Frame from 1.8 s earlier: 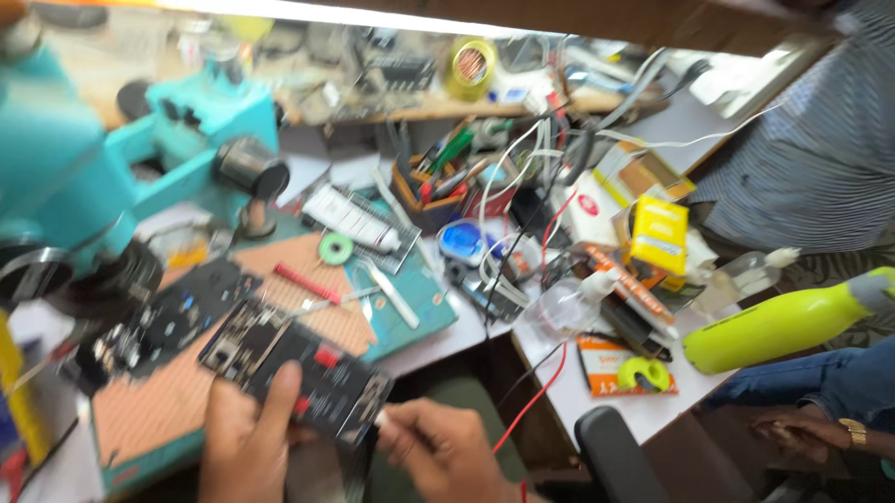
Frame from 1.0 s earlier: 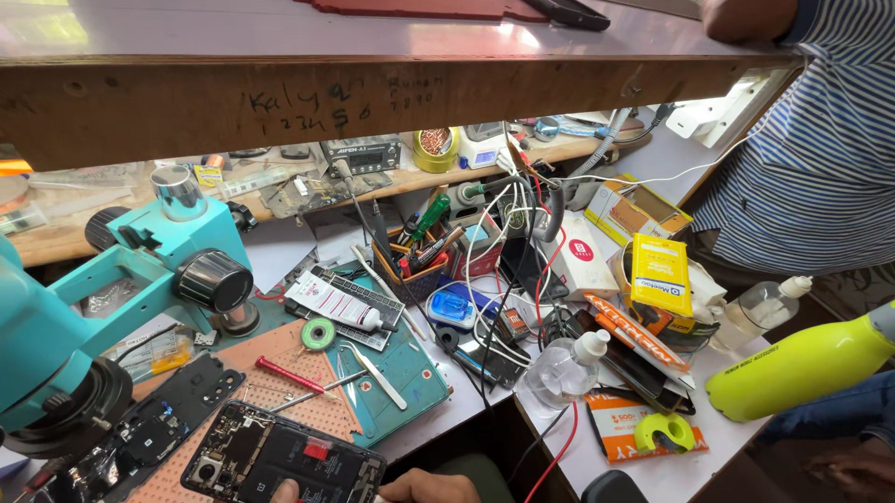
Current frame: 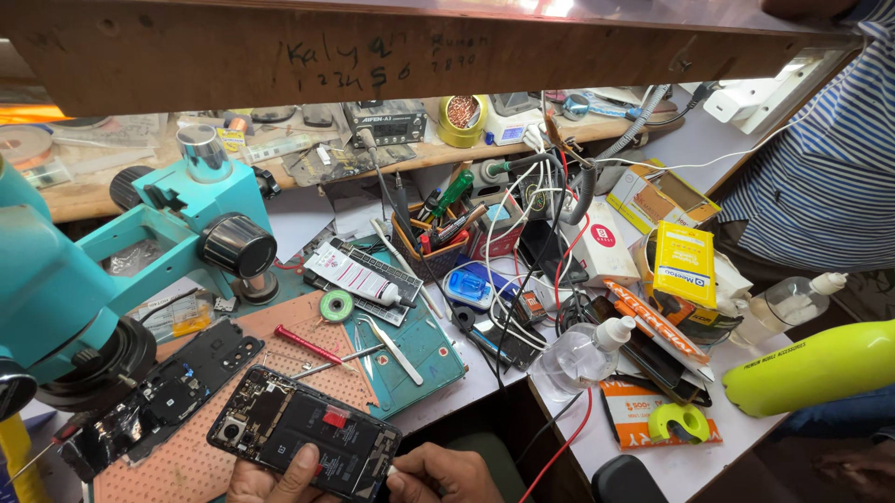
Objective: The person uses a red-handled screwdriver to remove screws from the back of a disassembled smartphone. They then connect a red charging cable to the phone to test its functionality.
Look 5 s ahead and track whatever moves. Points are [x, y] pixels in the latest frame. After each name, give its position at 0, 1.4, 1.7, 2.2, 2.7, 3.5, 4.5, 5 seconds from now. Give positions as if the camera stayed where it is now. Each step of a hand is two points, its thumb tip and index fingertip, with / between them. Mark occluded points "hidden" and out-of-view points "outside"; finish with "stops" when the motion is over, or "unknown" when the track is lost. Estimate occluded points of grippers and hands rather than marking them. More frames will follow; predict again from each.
red charging cable: [571, 439] [564, 438] [500, 448] stops
left hand: [312, 449]/[296, 398] [300, 448]/[290, 406] [297, 439]/[295, 406] [307, 433]/[297, 398] [304, 442]/[293, 393] [285, 443]/[289, 407] [281, 439]/[287, 407] [274, 439]/[283, 403]
right hand: [393, 476]/[396, 476] [385, 493]/[388, 463] [695, 275]/[703, 276] [560, 128]/[569, 131] [550, 139]/[562, 140] [613, 169]/[617, 151] [608, 380]/[604, 363] [624, 369]/[628, 362]

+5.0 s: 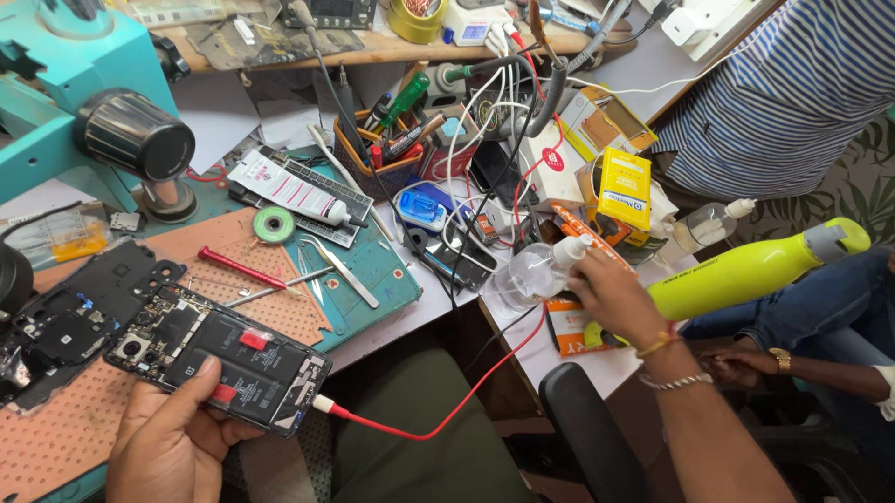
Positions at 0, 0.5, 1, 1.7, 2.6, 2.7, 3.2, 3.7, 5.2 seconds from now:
opened black smartphone: [218, 359] [210, 358] [217, 359] [227, 359] [217, 362] [213, 367] [224, 369] [240, 368] [219, 378]
white charging cable: hidden [575, 273] [594, 282] [635, 236] [638, 353] [655, 370] [509, 445] [536, 429] [482, 431]
left hand: [203, 363]/[210, 325] [198, 364]/[201, 322] [202, 366]/[208, 331] [215, 364]/[227, 335] [209, 373]/[216, 339] [207, 378]/[218, 341] [213, 374]/[218, 345] [232, 372]/[239, 348] [209, 381]/[223, 359]
right hand: [570, 282]/[574, 276] [591, 276]/[599, 271] [614, 300]/[612, 272] [645, 254]/[640, 259] [665, 333]/[631, 316] [664, 344]/[635, 320] outside [538, 336]/[502, 325] [366, 415]/[357, 402]

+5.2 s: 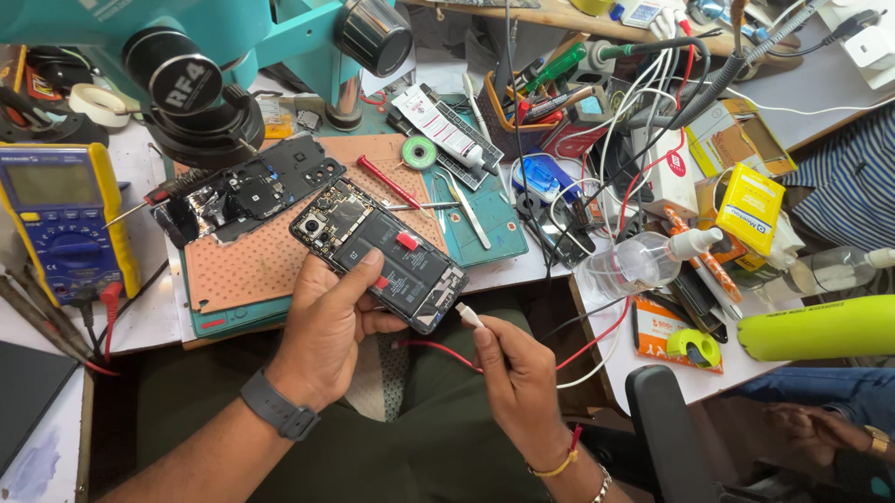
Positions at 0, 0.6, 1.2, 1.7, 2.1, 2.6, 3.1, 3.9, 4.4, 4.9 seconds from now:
opened black smartphone: [378, 256] [377, 253] [381, 250] [376, 248] [374, 253] [386, 259] [451, 254] [473, 276] [429, 277] [333, 265]
white charging cable: [576, 380] [581, 375] [588, 377] [592, 378] [589, 379] [587, 377] [532, 399] [532, 399] [532, 399] [508, 325]
left hand: [374, 254]/[381, 243] [377, 260]/[378, 239] [384, 263]/[376, 241] [378, 259]/[375, 242] [375, 261]/[375, 247] [390, 267]/[390, 256] [418, 293]/[451, 256] [407, 303]/[421, 284] [402, 290]/[416, 288] [333, 288]/[341, 291]
right hand: [478, 331]/[469, 320] [468, 334]/[462, 331] [469, 332]/[457, 326] [459, 337]/[458, 315] [445, 331]/[449, 319] [453, 337]/[458, 326] [442, 341]/[465, 237] [522, 289]/[448, 298] [508, 284]/[446, 287] [488, 285]/[479, 261]

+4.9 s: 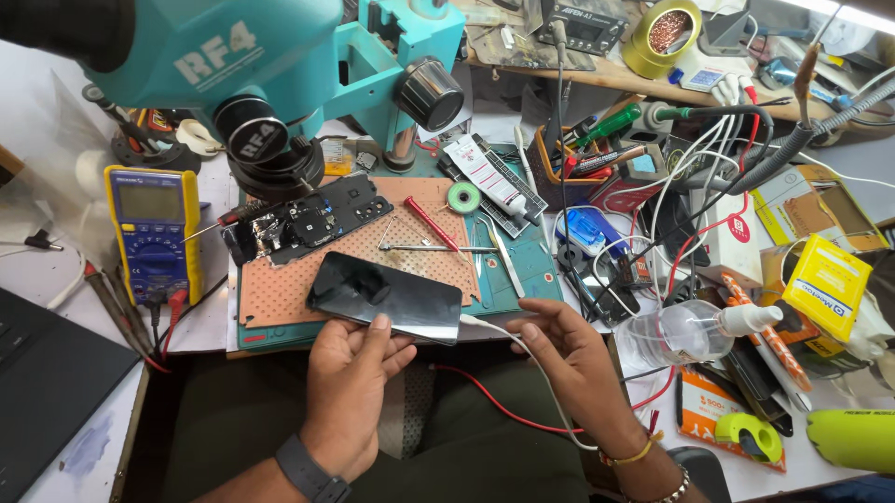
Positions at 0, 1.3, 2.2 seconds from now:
white charging cable: [543, 374] [521, 308] [531, 325]
left hand: [382, 316]/[388, 319] [379, 318]/[384, 325] [479, 426]/[469, 432]
right hand: [527, 332]/[521, 307] [523, 314]/[526, 302] [539, 340]/[543, 330]

